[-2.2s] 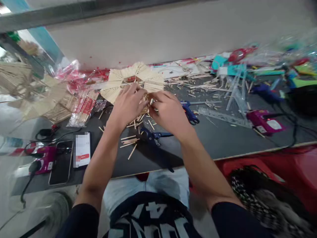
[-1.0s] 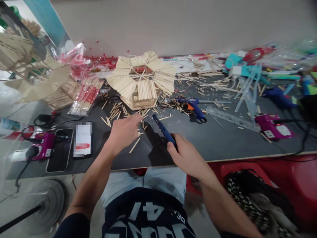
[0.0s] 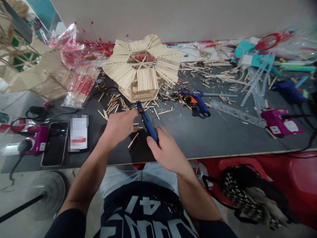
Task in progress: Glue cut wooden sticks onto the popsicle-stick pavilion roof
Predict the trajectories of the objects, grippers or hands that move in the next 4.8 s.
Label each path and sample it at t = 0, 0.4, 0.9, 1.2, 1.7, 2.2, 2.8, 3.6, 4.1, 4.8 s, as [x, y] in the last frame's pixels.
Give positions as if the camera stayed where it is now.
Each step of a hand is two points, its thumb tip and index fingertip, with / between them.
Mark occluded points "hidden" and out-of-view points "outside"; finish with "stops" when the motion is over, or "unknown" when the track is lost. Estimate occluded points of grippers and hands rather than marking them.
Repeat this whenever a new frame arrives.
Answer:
blue ratchet cutter: [147, 122] [147, 121] [146, 122] [147, 122] [146, 122] [145, 120] [143, 117] [161, 122] [181, 124] [178, 123]
thin wooden stick: hidden hidden hidden [137, 113] [136, 113] [136, 112] [135, 112] [144, 115] [149, 122] [158, 134]
left hand: [131, 117]/[135, 116] [129, 118]/[135, 116] [129, 118]/[135, 116] [130, 118]/[135, 117] [130, 118]/[134, 117] [129, 117]/[134, 115] [129, 117]/[132, 115] [139, 123]/[146, 113] unknown
right hand: [149, 136]/[146, 131] [148, 136]/[145, 131] [148, 136]/[145, 129] [148, 136]/[145, 133] [148, 136]/[145, 131] [146, 131]/[149, 139] [146, 129]/[149, 137] [162, 132]/[172, 129] [179, 134]/[194, 125] [178, 132]/[193, 120]

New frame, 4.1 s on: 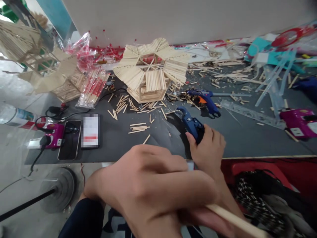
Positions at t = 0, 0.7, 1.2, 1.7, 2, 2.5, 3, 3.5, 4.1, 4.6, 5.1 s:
thin wooden stick: [157, 120] [167, 132] [151, 120] [144, 94] hidden hidden hidden [170, 74] [168, 84] [176, 83] [173, 81]
thin wooden stick: [147, 139] [147, 139] [174, 141] [143, 124] [143, 112] [142, 108] [163, 113] stops
right hand: [187, 134]/[203, 125] [186, 131]/[202, 120] [173, 146]/[171, 140] [147, 127]/[142, 128] [143, 123]/[140, 122] [148, 105]/[145, 106] [163, 94]/[166, 91] [164, 96]/[172, 77] [159, 101]/[169, 77] [172, 90]/[177, 68] [171, 89]/[172, 68]

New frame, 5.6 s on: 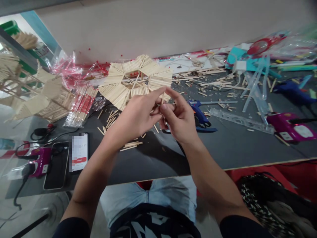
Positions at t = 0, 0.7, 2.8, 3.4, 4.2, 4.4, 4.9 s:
blue hot glue gun with orange trigger: [199, 111] [199, 111] hidden [214, 24] [214, 26] [209, 37] [178, 70]
thin wooden stick: [162, 99] [139, 91] hidden hidden hidden [147, 93] [131, 90]
left hand: [159, 114]/[171, 96] [142, 104]/[142, 81] [155, 104]/[153, 92] [153, 105]/[152, 95] [154, 105]/[153, 94] [149, 102]/[147, 87] [133, 99]/[131, 81]
right hand: [161, 105]/[161, 90] [171, 108]/[171, 98] unknown

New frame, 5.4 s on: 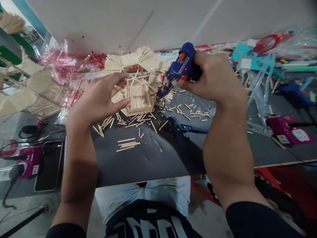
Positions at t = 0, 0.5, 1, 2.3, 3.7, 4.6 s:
blue hot glue gun with orange trigger: [180, 67] [181, 67] [181, 67] [183, 60] [183, 57] [196, 46]
thin wooden stick: [128, 89] [127, 89] [127, 89] [128, 89] [131, 91] [150, 94]
left hand: [128, 101]/[129, 77] [127, 101]/[130, 78] [127, 100]/[130, 77] [129, 100]/[130, 77] [132, 103]/[133, 82] [153, 107]/[152, 84]
right hand: [179, 83]/[180, 72] [179, 83]/[184, 72] [180, 83]/[184, 72] [183, 77]/[186, 66] [182, 75]/[185, 56] [189, 68]/[195, 48]

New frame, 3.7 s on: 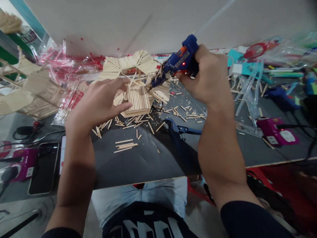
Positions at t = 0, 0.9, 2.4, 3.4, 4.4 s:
blue hot glue gun with orange trigger: [178, 61] [190, 52] [197, 51] stops
thin wooden stick: [129, 93] [148, 96] stops
left hand: [130, 105]/[130, 85] [150, 108]/[149, 86] [154, 110]/[150, 90] [151, 107]/[150, 92] [152, 110]/[148, 92]
right hand: [177, 79]/[180, 61] [184, 72]/[189, 54] [191, 71]/[197, 59] stops

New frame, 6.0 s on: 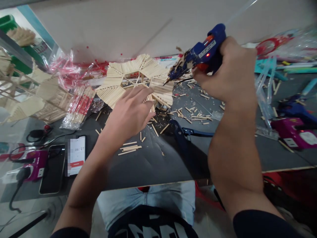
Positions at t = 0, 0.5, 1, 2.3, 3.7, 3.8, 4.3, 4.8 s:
blue hot glue gun with orange trigger: [202, 53] [203, 53] [203, 53] [203, 53] [207, 52] [210, 52] [217, 94] [192, 109]
left hand: [153, 112]/[154, 109] [147, 123]/[146, 128] [128, 112]/[124, 118] [142, 117]/[137, 120] [140, 118]/[145, 120] [133, 119]/[135, 123] [102, 109]/[109, 116] [125, 123]/[122, 128]
right hand: [195, 74]/[201, 60] [196, 74]/[202, 60] [196, 74]/[201, 58] [194, 74]/[201, 54] [197, 74]/[204, 55] [201, 74]/[207, 51] [204, 107]/[216, 103] [186, 113]/[196, 111]

